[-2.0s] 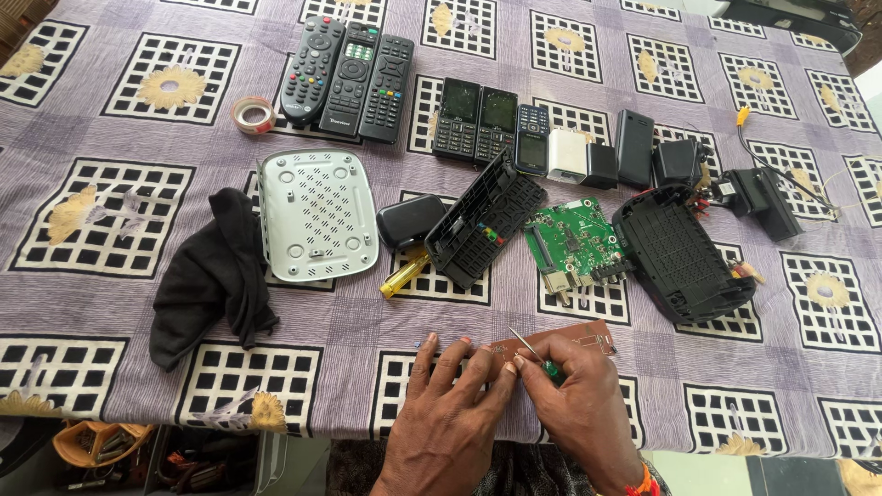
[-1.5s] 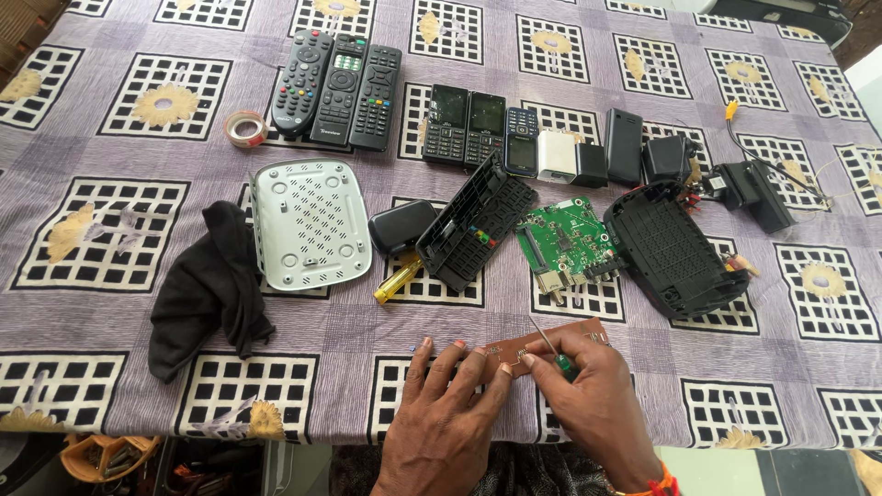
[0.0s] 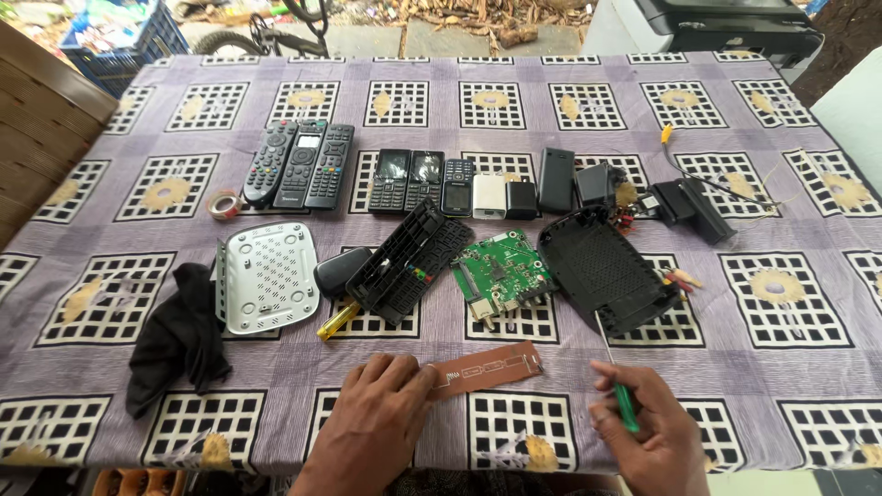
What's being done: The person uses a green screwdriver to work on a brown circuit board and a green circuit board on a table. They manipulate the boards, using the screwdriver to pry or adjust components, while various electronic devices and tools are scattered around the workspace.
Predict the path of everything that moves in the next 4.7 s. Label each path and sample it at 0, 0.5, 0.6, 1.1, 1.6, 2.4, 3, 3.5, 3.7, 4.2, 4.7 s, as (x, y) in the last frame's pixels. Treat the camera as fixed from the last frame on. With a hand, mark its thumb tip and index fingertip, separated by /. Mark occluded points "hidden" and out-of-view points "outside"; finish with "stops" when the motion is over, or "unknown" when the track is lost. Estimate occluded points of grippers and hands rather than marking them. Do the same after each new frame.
green screwdriver: (619, 386) (637, 397) (650, 403) (650, 344) (686, 300) (678, 329) (678, 342) (609, 350) (574, 357) (588, 341) (583, 339)
long brown and green circuit board: (475, 372) (474, 374) (488, 384) (547, 364) (590, 339) (592, 351) (591, 357) (545, 366) (515, 380) (529, 380) (524, 378)
left hand: (429, 403)/(428, 374) (415, 390)/(424, 370) (421, 394)/(431, 387) (485, 378)/(500, 380) (529, 379)/(558, 354) (520, 382)/(559, 366) (514, 392)/(552, 374) (512, 372)/(554, 363) (525, 363)/(545, 368) (517, 383)/(549, 375) (503, 375)/(545, 354)
right hand: (602, 410)/(601, 371) (626, 402)/(616, 380) (638, 398)/(626, 382) (613, 354)/(608, 338) (640, 300)/(641, 281) (635, 331)/(645, 294) (635, 337)/(644, 303) (570, 355)/(572, 318) (541, 367)/(544, 330) (553, 354)/(549, 328) (551, 352)/(549, 327)

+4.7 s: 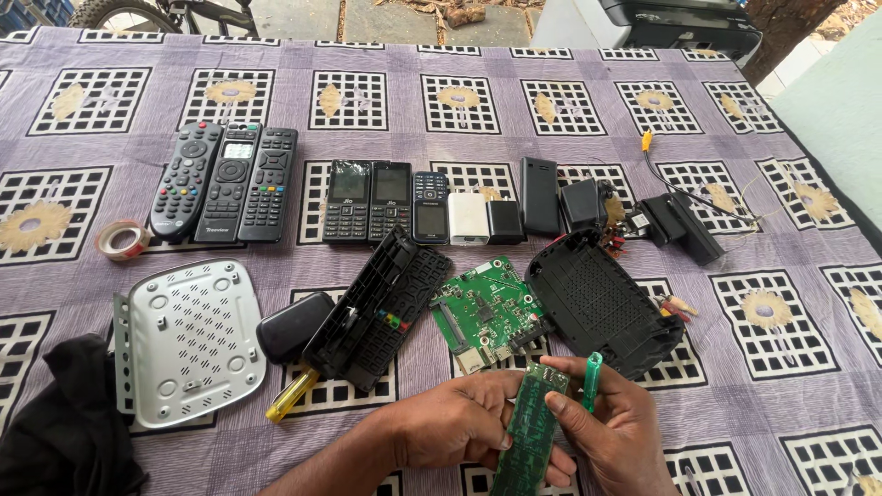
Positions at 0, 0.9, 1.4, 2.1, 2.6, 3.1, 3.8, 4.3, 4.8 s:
green screwdriver: (591, 382) (586, 388) (631, 401) (642, 425) (646, 411) (643, 405) (632, 403) (636, 399) (599, 396)
long brown and green circuit board: (528, 435) (518, 427) (514, 444) (499, 458) (504, 449) (508, 444) (511, 438) (474, 403) (394, 339)
left hand: (508, 442)/(552, 407) (528, 412)/(554, 413) (534, 411)/(544, 433) (526, 410)/(538, 418) (525, 404)/(538, 419) (530, 409)/(539, 415) (535, 411)/(549, 411) (493, 371)/(504, 368) (413, 297)/(411, 303)
right hand: (556, 399)/(549, 366) (557, 402)/(546, 380) (666, 385)/(610, 390) (605, 407)/(618, 410) (619, 397)/(608, 391) (609, 396)/(589, 388) (595, 386)/(582, 384) (600, 379)/(588, 386) (572, 373)/(553, 364)

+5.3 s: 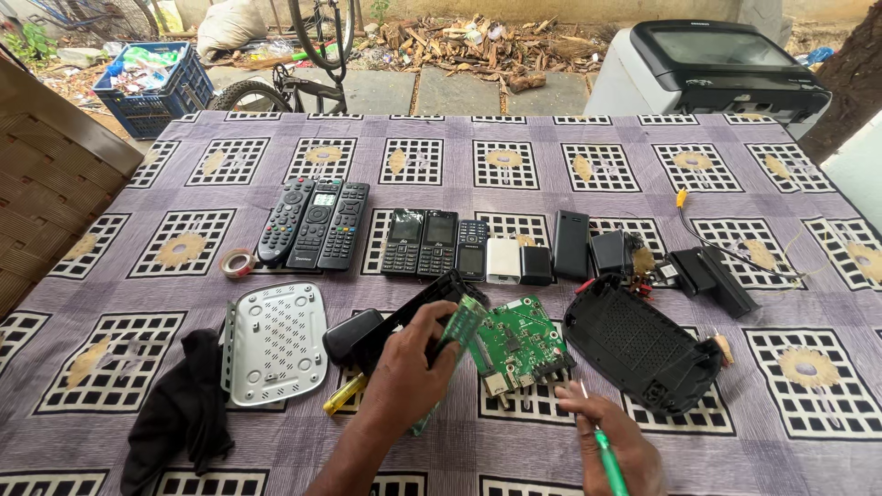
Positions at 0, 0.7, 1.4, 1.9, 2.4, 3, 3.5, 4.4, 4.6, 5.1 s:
green screwdriver: (604, 444) (514, 409) outside outside outside outside (692, 413) (575, 352) (564, 344) (572, 343)
long brown and green circuit board: (444, 358) (432, 368) (443, 385) (455, 391) (451, 378) stops
square green circuit board: (520, 344) (519, 347) (528, 410) (530, 416) (532, 415) (549, 395) (545, 354) (510, 378) (515, 378) (517, 386)
left hand: (455, 347)/(451, 309) (437, 334)/(433, 306) (446, 346)/(442, 313) (464, 357)/(465, 350) outside/(522, 462) (533, 445)/(530, 428) (511, 327)/(508, 320) (475, 320)/(492, 313) (479, 322)/(492, 319) (477, 328)/(483, 336)
right hand: (580, 419)/(565, 405) (487, 413)/(498, 381) (591, 490)/(567, 478) outside/(596, 454) (630, 483)/(617, 462) outside/(643, 462) (654, 392)/(659, 370) (549, 353)/(547, 346) (541, 346)/(536, 341) (550, 341)/(545, 346)

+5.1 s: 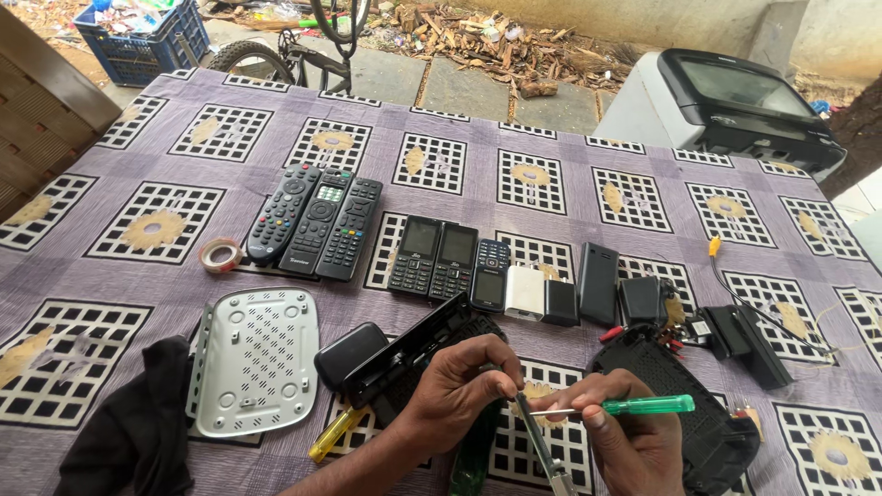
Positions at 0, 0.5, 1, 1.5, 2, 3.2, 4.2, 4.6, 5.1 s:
green screwdriver: (615, 408) (621, 417) (608, 414) (605, 410) (605, 409) (613, 399) (640, 381) (662, 387) (650, 401)
square green circuit board: (539, 441) (544, 445) (544, 443) (540, 439) (537, 443) (541, 440) (567, 405) (560, 407) (521, 455)
left hand: (512, 379)/(512, 385) (508, 382)/(511, 385) (509, 379)/(513, 384) (509, 375)/(521, 371) (509, 372)/(513, 372) (511, 371)/(518, 371) (518, 370)/(534, 357) (506, 362)/(523, 347) (510, 385)/(528, 393)
right hand: (590, 401)/(580, 404) (589, 409)/(583, 417) (581, 410)/(576, 406) (574, 404)/(569, 399) (575, 402)/(572, 403) (587, 394)/(582, 397) (601, 367)/(600, 354) (629, 357)/(605, 361) (616, 390)/(612, 380)

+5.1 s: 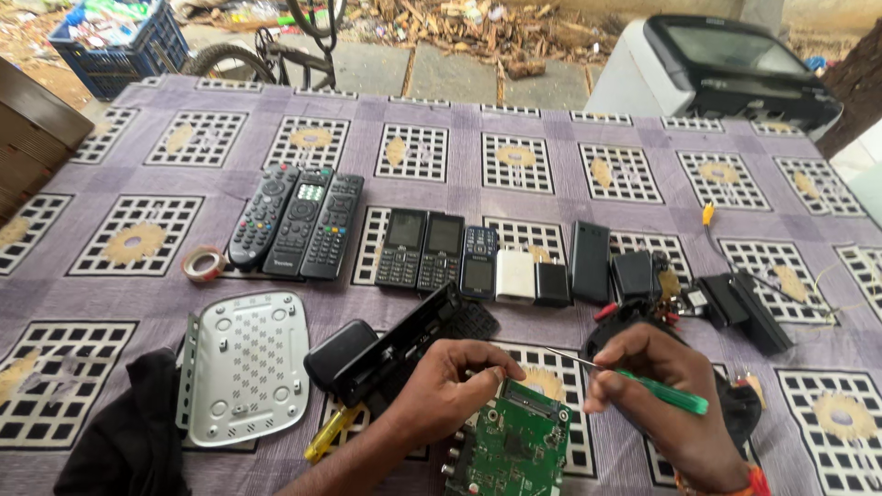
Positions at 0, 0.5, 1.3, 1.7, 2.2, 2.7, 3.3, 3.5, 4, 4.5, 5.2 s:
green screwdriver: (638, 382) (609, 380) (593, 371) (584, 389) (581, 389) (571, 396) (567, 396) (564, 391) (596, 406) (607, 395) (573, 453)
square green circuit board: (513, 444) (517, 454) (528, 455) (527, 463) (532, 465) (530, 468) (528, 467) (531, 463) (524, 462) stops
left hand: (498, 375)/(517, 381) (511, 388)/(518, 379) (517, 408)/(522, 384) (528, 433)/(537, 404) (528, 444)/(532, 406) (521, 430)/(521, 411) (519, 415)/(519, 408) (521, 410)/(520, 403) (465, 332)/(480, 333) (484, 353)/(486, 349) (479, 407)/(496, 390)
right hand: (603, 373)/(599, 362) (584, 402)/(581, 391) (565, 394)/(569, 388) (556, 413)/(557, 405) (551, 409)/(557, 402) (544, 417)/(552, 411) (545, 416)/(546, 406) (545, 411)/(547, 399) (565, 432)/(574, 421) (570, 409)/(579, 401) (530, 456)/(553, 451)

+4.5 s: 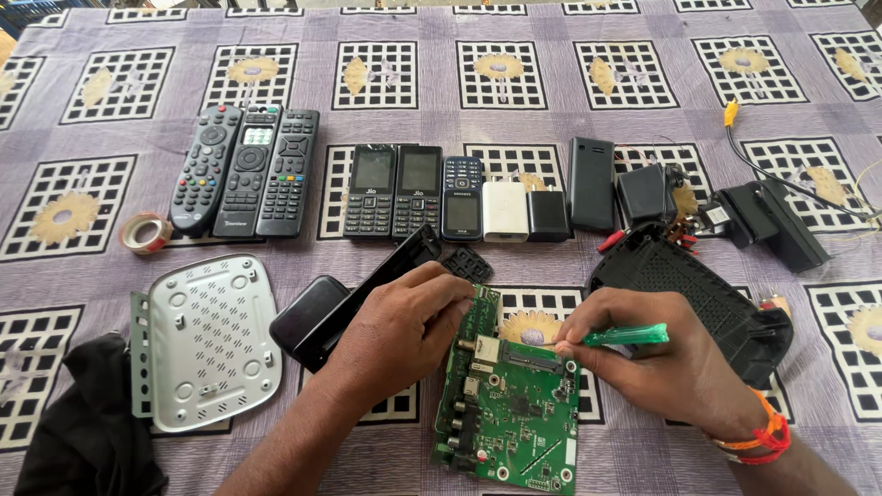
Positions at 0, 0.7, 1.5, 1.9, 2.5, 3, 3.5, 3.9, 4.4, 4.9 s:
green screwdriver: (606, 338) (570, 402) (561, 421) (560, 409) (562, 407) (561, 407) (568, 402) (579, 403) (570, 416) (574, 422)
left hand: (465, 305)/(468, 300) (464, 363)/(483, 343) (468, 355)/(478, 349) (471, 358)/(479, 356) (471, 357)/(480, 355) (472, 357)/(483, 352) (469, 358)/(480, 356) (470, 352)/(478, 352) (476, 346)/(485, 335) (485, 357)/(486, 333)
right hand: (566, 355)/(574, 346) (523, 408)/(548, 402) (508, 421)/(541, 417) (511, 411)/(542, 415) (509, 408)/(541, 412) (509, 410)/(542, 416) (520, 401)/(550, 407) (532, 418)/(560, 413) (522, 429)/(551, 421) (524, 434)/(549, 427)

